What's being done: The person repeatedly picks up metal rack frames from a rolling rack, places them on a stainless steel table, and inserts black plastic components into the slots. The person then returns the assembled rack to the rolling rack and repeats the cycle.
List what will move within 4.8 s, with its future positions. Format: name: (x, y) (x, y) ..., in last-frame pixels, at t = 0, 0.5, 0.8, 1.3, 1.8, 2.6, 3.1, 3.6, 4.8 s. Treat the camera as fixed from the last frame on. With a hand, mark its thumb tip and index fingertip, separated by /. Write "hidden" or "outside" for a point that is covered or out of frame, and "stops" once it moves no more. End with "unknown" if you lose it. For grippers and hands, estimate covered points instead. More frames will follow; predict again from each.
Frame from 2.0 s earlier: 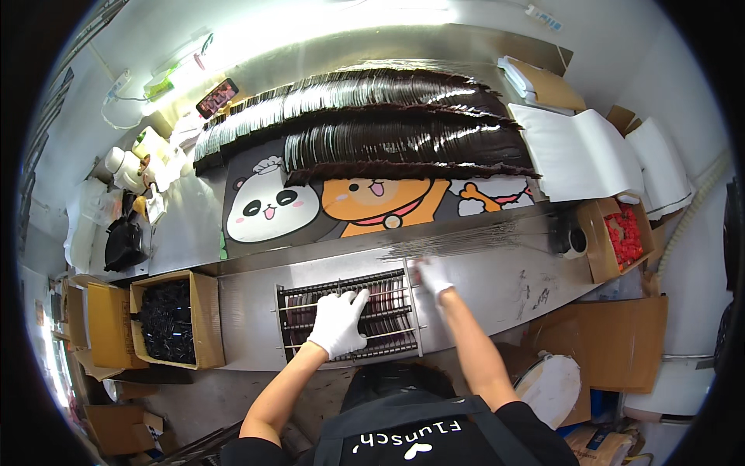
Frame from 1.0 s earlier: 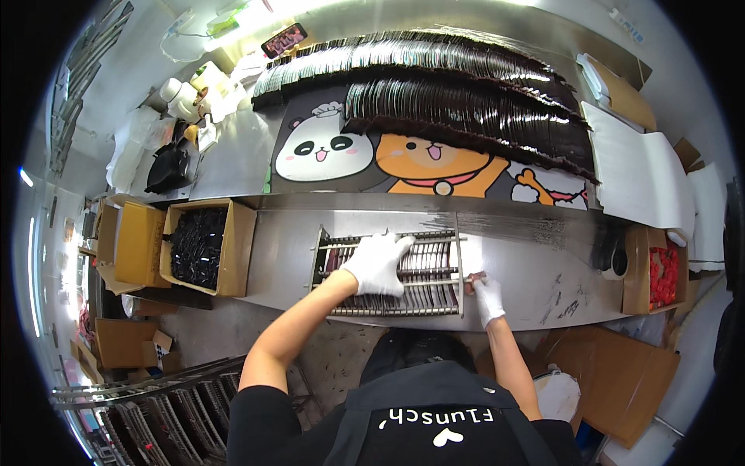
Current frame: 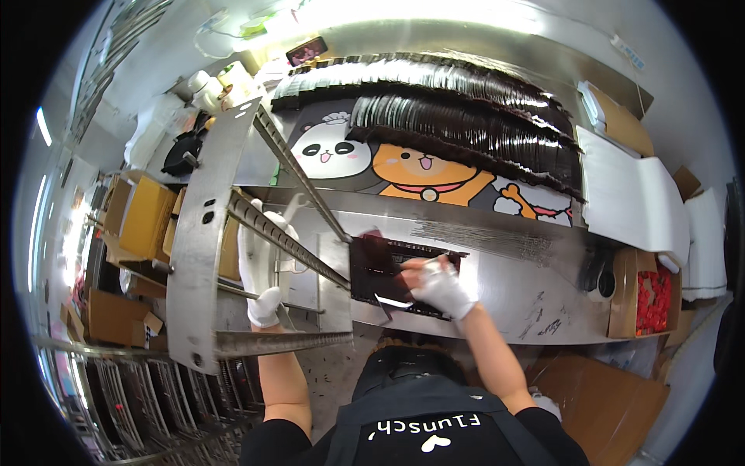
metal slotted rack frame: (262, 250) (281, 268) (279, 271) (276, 272) (276, 272) (274, 275) (203, 373) hidden hidden
metal slotted rack frame: hidden hidden hidden hidden hidden hidden (130, 393) (130, 393) (210, 298)
stack of dark plastic lenses: (402, 274) (392, 275) (403, 276) (409, 280) (351, 259) (342, 116) hidden hidden hidden
small red clip: hidden hidden hidden hidden hidden hidden (118, 406) (118, 406) (202, 324)
left hand: (277, 293)/(255, 202) (272, 290)/(254, 253) (293, 273)/(269, 248) (374, 277)/(359, 256) (351, 261)/(354, 251) (302, 261)/(282, 246) (209, 383)/(188, 362) unknown
right hand: (433, 257)/(414, 265) (408, 286)/(400, 286) (360, 258)/(368, 258) (460, 286)/(458, 290) (460, 255)/(463, 252) (474, 246)/(475, 246) (362, 295)/(362, 295) (302, 353)/(300, 352) (206, 354)/(201, 346)

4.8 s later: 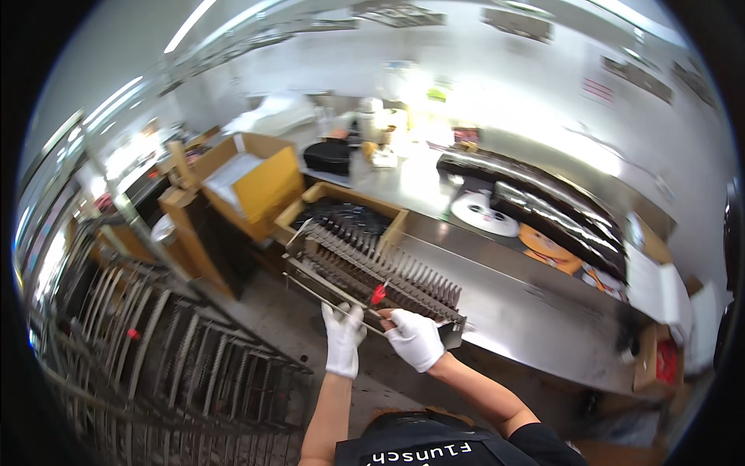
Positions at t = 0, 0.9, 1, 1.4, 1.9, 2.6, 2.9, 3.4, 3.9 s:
metal slotted rack frame: (372, 280) (464, 287) (461, 294) (498, 306) (493, 311) (490, 307) (491, 306) (504, 308) (541, 288)
stack of dark plastic lenses: (384, 274) (493, 268) (488, 272) (507, 306) (507, 307) (508, 304) (506, 303) (515, 303) (555, 286)
thin metal wires: hidden hidden hidden hidden hidden (534, 368) (529, 363) (536, 317) (563, 324)
left hand: (361, 306)/(337, 294) (489, 303)/(451, 290) (482, 310)/(449, 295) (511, 318)/(520, 288) (495, 320)/(510, 295) (496, 315)/(508, 288) (499, 314)/(507, 285) (511, 315)/(521, 290) (538, 291)/(553, 257)
right hand: (382, 323)/(380, 312) (648, 357)/(650, 358) (601, 356)/(597, 356) (528, 349)/(523, 353) (547, 321)/(538, 328) (565, 390)/(561, 390) (548, 368)/(545, 366) (541, 320)/(538, 321) (585, 332)/(583, 332)

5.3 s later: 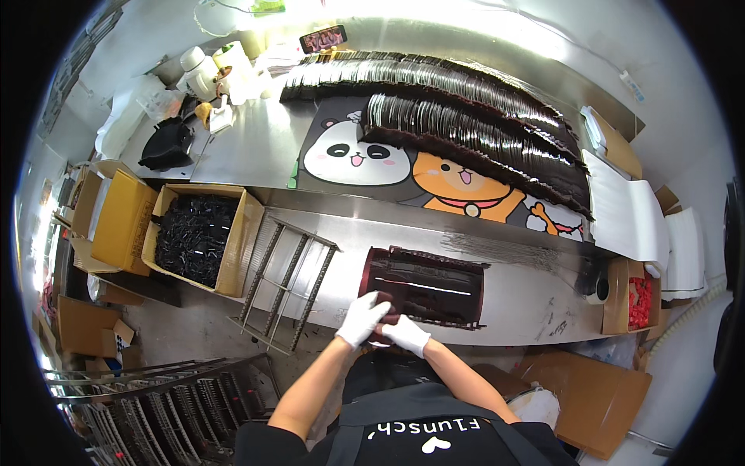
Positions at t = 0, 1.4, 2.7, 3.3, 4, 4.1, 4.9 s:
metal slotted rack frame: (285, 283) (285, 283) (285, 283) (276, 385) hidden hidden hidden
metal slotted rack frame: hidden hidden hidden (126, 437) (126, 437) (126, 437) (270, 381)
stack of dark plastic lenses: (425, 288) (383, 273) (354, 116) hidden hidden hidden hidden
small red clip: hidden hidden hidden (121, 456) (121, 456) (132, 465) outside
left hand: (374, 296)/(372, 291) (384, 294)/(365, 274) (339, 159)/(327, 141) (296, 374)/(266, 355) unknown
right hand: (379, 329)/(376, 328) (391, 297)/(388, 290) (487, 265)/(489, 264) (474, 251)/(472, 252) (295, 370)/(293, 369) (298, 372)/(297, 370) (269, 452)/(267, 452)

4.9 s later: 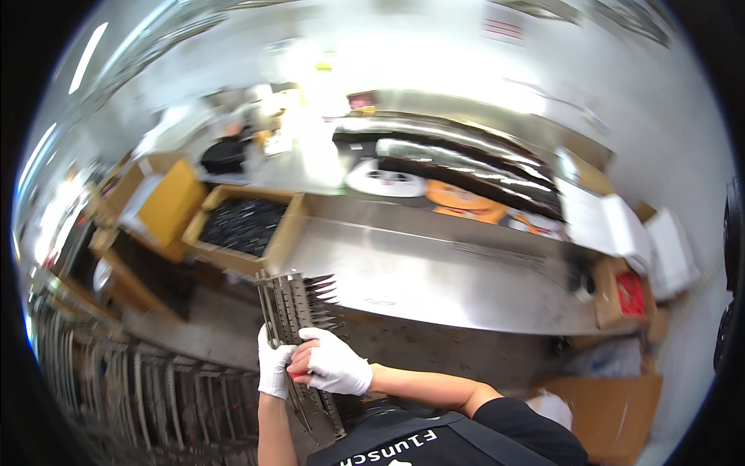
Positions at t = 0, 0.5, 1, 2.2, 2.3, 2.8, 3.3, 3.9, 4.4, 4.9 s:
metal slotted rack frame: (300, 344) (368, 263) (417, 265) (401, 265) (408, 269) (413, 267) (418, 266) (423, 261) (436, 261) (456, 262)
stack of dark plastic lenses: (320, 315) (391, 254) (425, 268) (407, 271) (413, 274) (416, 274) (420, 273) (424, 269) (434, 270) (454, 271)
small red clip: (490, 390) (635, 280) hidden hidden hidden hidden hidden hidden hidden hidden
thin metal wires: hidden hidden hidden (490, 291) (488, 304) (483, 312) (503, 311) (454, 315) (467, 275) (481, 280)
left hand: (297, 346)/(276, 320) (374, 277)/(327, 261) (424, 280)/(427, 243) (406, 284)/(419, 254) (413, 284)/(426, 255) (412, 287)/(425, 255) (419, 286)/(431, 255) (425, 281)/(434, 249) (435, 282)/(445, 253) (457, 285)/(470, 258)
right hand: (301, 375)/(301, 369) (616, 294)/(623, 286) (473, 302)/(468, 303) (528, 281)/(524, 281) (544, 290)/(539, 289) (523, 286)/(516, 287) (545, 303)/(541, 301) (471, 319)/(471, 317) (470, 274)/(468, 273) (486, 282)/(483, 279)

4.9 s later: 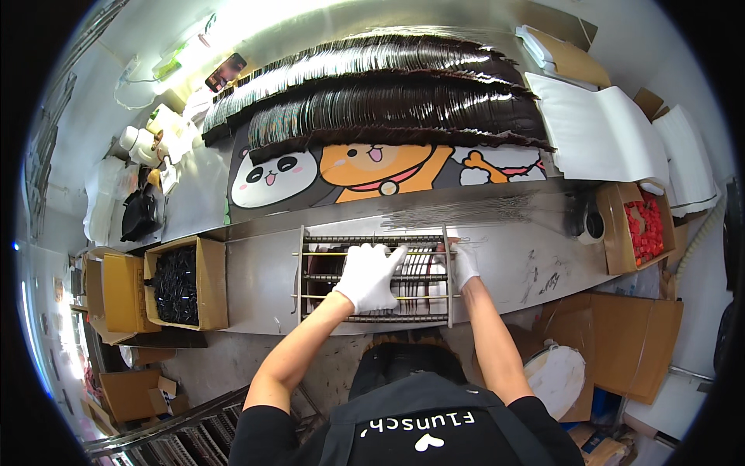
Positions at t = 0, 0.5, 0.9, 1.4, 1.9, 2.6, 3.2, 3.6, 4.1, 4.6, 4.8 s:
metal slotted rack frame: (375, 277) (380, 279) (257, 318) (256, 301) stops
stack of dark plastic lenses: (384, 275) (397, 276) (397, 276) (372, 270) (382, 267) (395, 275) (385, 279) (369, 273) (343, 257) (314, 276) (240, 178)
thin metal wires: (442, 240) (470, 215) hidden hidden hidden hidden hidden hidden hidden hidden hidden
left hand: (392, 294)/(403, 248) (364, 293)/(347, 237) (267, 306)/(230, 294) (344, 287)/(318, 264) (354, 279)/(336, 250) (388, 281)/(355, 245) (368, 271)/(355, 248) (366, 276)/(344, 248) (350, 276)/(338, 259) (325, 282)/(322, 262) (254, 193)/(243, 183)
right hand: (449, 242)/(445, 238) (508, 212)/(505, 209) (450, 252)/(449, 246) (403, 265)/(426, 254) (402, 262)/(407, 263) (415, 278)/(431, 265) (407, 283)/(415, 271) (401, 277)/(404, 273) (355, 241)/(364, 224) (382, 239)/(382, 222) (443, 251)/(438, 248)

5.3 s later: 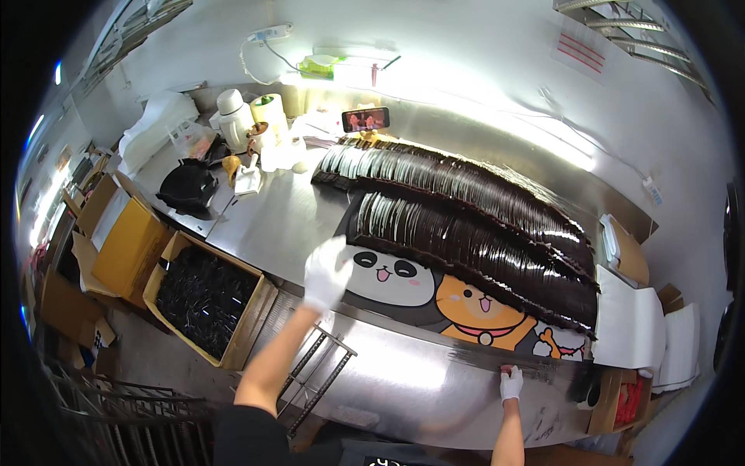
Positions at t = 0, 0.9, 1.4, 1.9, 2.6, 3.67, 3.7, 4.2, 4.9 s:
metal slotted rack frame: hidden hidden outside outside (240, 430) (407, 409) (410, 403) (409, 397) (416, 394)
stack of dark plastic lenses: hidden hidden hidden outside (276, 408) (406, 406) (410, 400) (413, 399) (420, 395)
small red clip: hidden hidden hidden outside (290, 455) hidden hidden hidden hidden
right hand: (501, 374)/(501, 370) (376, 415)/(371, 411) (309, 441)/(307, 439) (188, 456)/(181, 449) outside/(299, 460) (466, 416)/(458, 412) (459, 415)/(453, 413) (472, 370)/(464, 372) (513, 445)/(508, 444)

